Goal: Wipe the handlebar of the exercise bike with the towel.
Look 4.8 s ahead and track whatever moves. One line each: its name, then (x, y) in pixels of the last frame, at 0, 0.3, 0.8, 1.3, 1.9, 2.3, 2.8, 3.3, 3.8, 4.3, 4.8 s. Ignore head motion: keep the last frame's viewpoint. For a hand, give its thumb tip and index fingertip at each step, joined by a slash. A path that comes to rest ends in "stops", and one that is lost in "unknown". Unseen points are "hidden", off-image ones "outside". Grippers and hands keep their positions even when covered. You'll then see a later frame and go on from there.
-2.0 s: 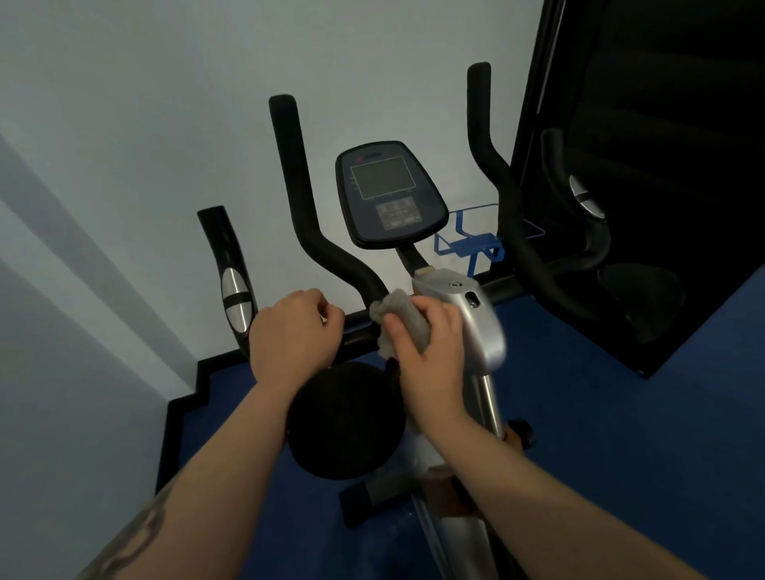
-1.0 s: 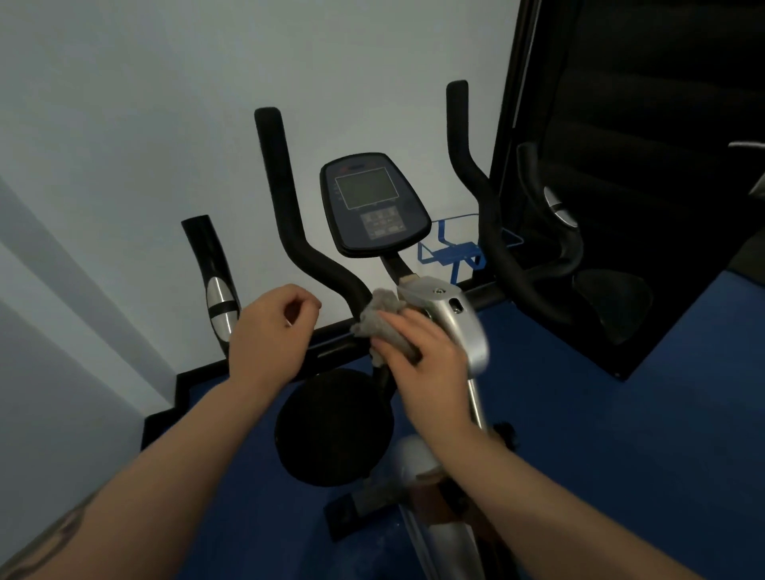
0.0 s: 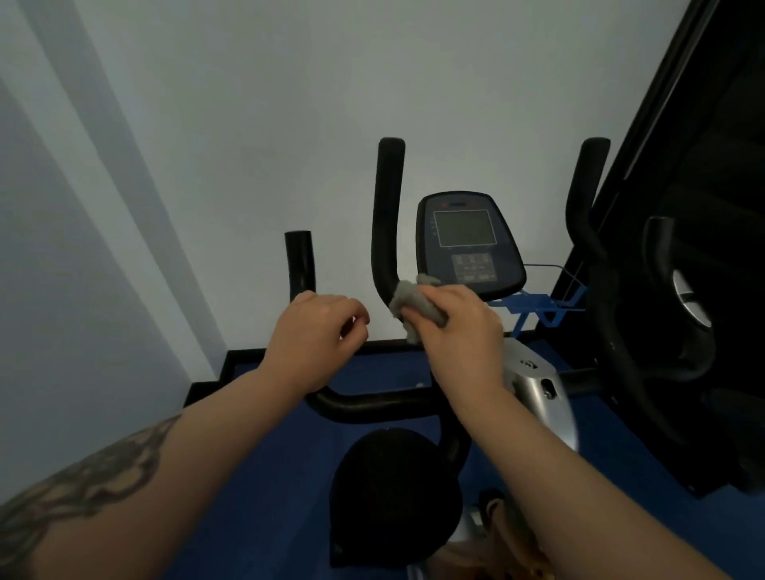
gray towel: (416, 304) (418, 313) (394, 275) (341, 267) (315, 275) (316, 266) (418, 230) (386, 236) (401, 242) (403, 192) (385, 192)
left hand: (359, 318)/(363, 324) (359, 320)/(362, 327) (357, 314)/(362, 322) (291, 298)/(273, 277) (292, 302)/(294, 290) (289, 300)/(299, 289) (320, 220)/(330, 198) (332, 216)/(334, 226) (331, 215)/(338, 222) stops
right hand: (404, 308)/(408, 289) (406, 318)/(406, 298) (385, 282)/(386, 274) (326, 264)/(330, 244) (293, 273)/(315, 269) (300, 267)/(323, 273) (423, 183)/(426, 184) (383, 228)/(383, 232) (399, 232)/(394, 234) (390, 165)/(397, 142) (384, 153)/(387, 145)

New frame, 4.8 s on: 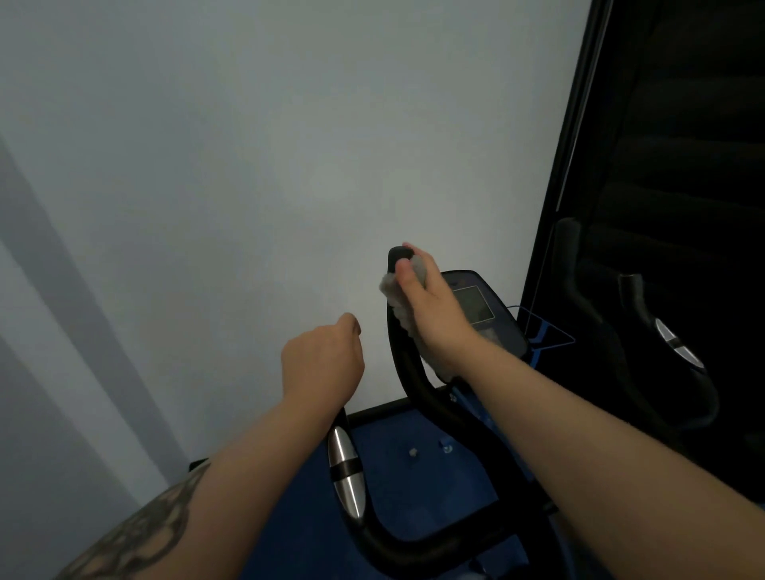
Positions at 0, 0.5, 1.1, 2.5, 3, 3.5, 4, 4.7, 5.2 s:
gray towel: (402, 299) (405, 301) (422, 304) (406, 318) (421, 367) (460, 414) (506, 462) (488, 520) (468, 519)
left hand: (343, 326)/(348, 328) (343, 326)/(348, 328) (343, 326)/(348, 328) (341, 329)/(348, 329) (340, 326)/(347, 329) (339, 321)/(347, 319) (376, 451)/(384, 426) (357, 463)/(386, 447) (376, 474)/(388, 455)
right hand: (398, 264)/(395, 253) (405, 279)/(398, 264) (421, 257)/(392, 278) (391, 307)/(400, 301) (407, 353)/(422, 378) (442, 407)/(459, 420) (499, 473)/(487, 416) (487, 542)/(449, 499) (451, 540)/(430, 513)

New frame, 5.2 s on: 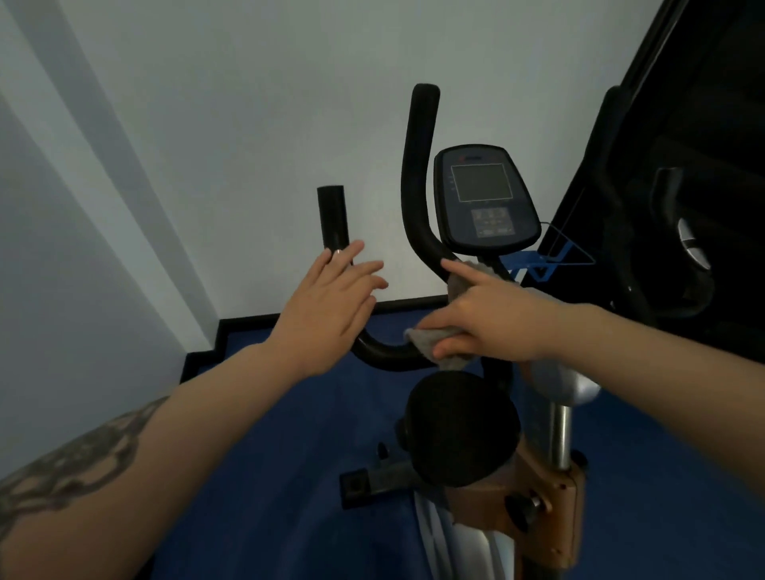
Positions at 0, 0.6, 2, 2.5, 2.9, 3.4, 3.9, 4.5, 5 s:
gray towel: (440, 337) (390, 350) (362, 343) (387, 350) (382, 348) (389, 347) (401, 346) (360, 352) (371, 347)
left hand: (368, 291)/(382, 286) (368, 299)/(366, 309) (363, 272)/(358, 287) (366, 274)/(355, 288) (378, 271)/(347, 285) (389, 270)/(352, 284) (382, 265)/(353, 286) (381, 261)/(352, 285) (383, 264)/(359, 288)
right hand: (422, 346)/(410, 333) (371, 365)/(369, 345) (340, 343)/(364, 333) (374, 367)/(380, 347) (367, 370)/(375, 348) (370, 376)/(387, 348) (383, 376)/(394, 351) (333, 359)/(360, 347) (344, 370)/(371, 350)

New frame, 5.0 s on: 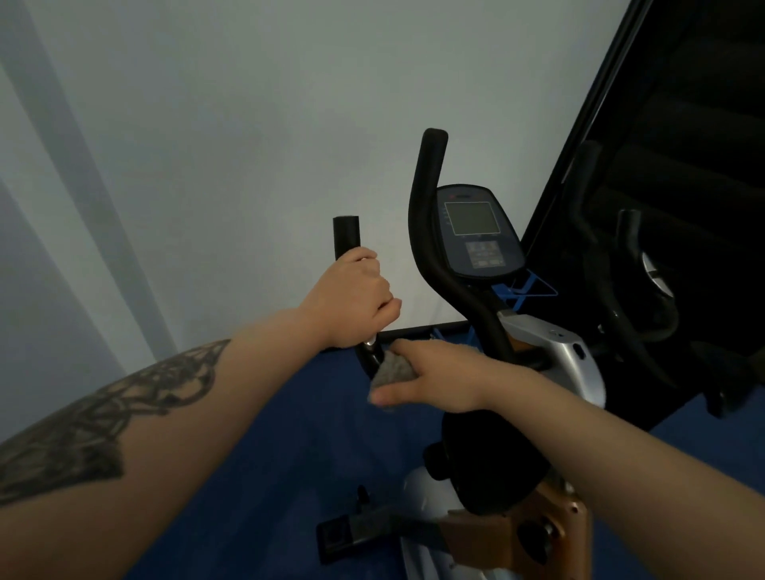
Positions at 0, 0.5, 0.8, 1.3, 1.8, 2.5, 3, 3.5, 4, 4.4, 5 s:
gray towel: (391, 374) (417, 374) (385, 378) (407, 379) (435, 373) (390, 379) (420, 354) (527, 320) (487, 328) (490, 324) (462, 319)
left hand: (400, 292)/(372, 316) (382, 312)/(376, 327) (382, 310)/(376, 324) (381, 309)/(376, 325) (385, 306)/(375, 325) (383, 303)/(372, 323) (393, 306)/(384, 328) (410, 299)/(405, 330) (405, 302)/(402, 327) (403, 301)/(400, 325) (404, 294)/(403, 320)
right hand: (367, 398)/(389, 377) (403, 403)/(410, 379) (366, 386)/(372, 363) (398, 393)/(397, 370) (423, 396)/(419, 373) (370, 385)/(391, 378) (403, 351)/(407, 363) (556, 287)/(522, 284) (480, 328)/(488, 290) (495, 316)/(484, 321) (447, 294)/(447, 281)

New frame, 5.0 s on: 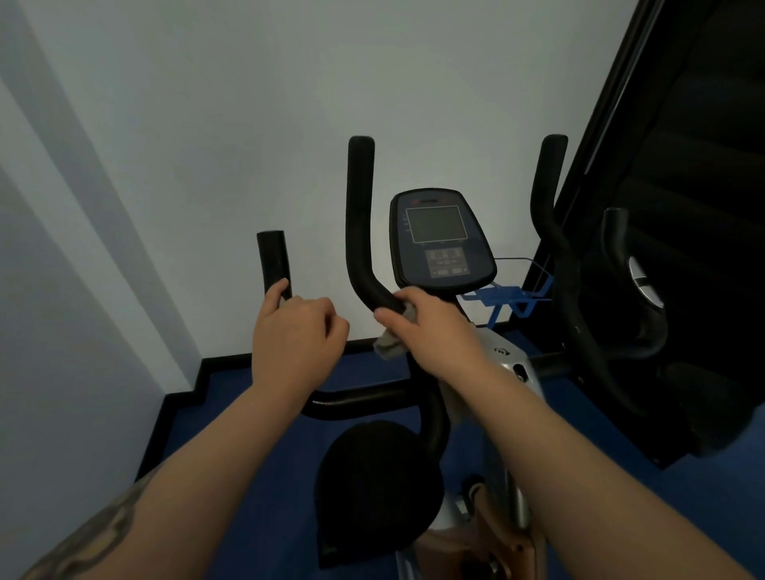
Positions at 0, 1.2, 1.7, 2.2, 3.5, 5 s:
gray towel: (397, 335) (414, 357) (407, 333) (394, 329) (401, 330) (451, 374)
right hand: (375, 310)/(386, 294) (392, 361)/(416, 301) (391, 327)/(403, 306) (385, 309)/(394, 305) (384, 316)/(400, 308) (455, 370)/(439, 356)

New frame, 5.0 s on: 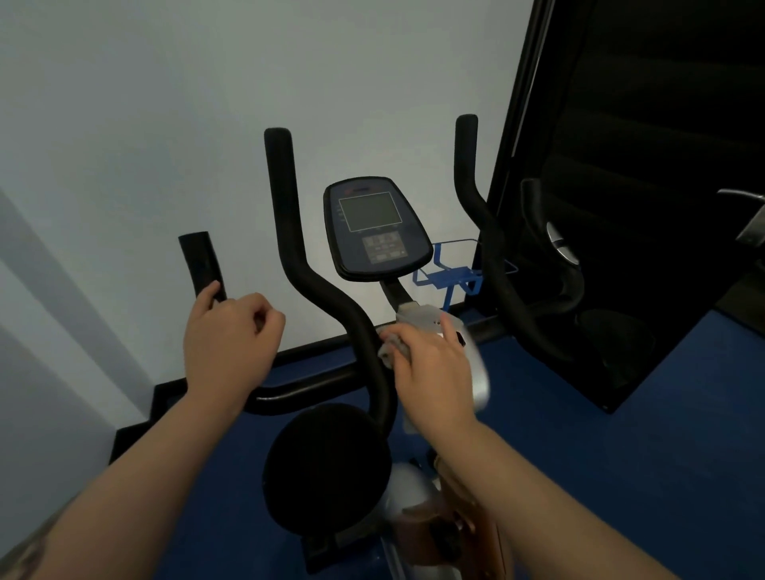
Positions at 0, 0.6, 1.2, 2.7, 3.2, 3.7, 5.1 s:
gray towel: (394, 350) (411, 347) (387, 384) (395, 502) (331, 437) (323, 466) (364, 567)
left hand: (264, 307)/(270, 331) (262, 306)/(268, 328) (263, 306)/(269, 329) (269, 410)/(318, 395) (261, 409)/(329, 414) (286, 409)/(324, 411) (266, 393)/(330, 403)
right hand: (398, 346)/(382, 335) (401, 334)/(398, 331) (375, 404)/(380, 371) (370, 460)/(384, 465) (328, 435)/(318, 408) (313, 486)/(310, 464) (335, 433)/(318, 420)

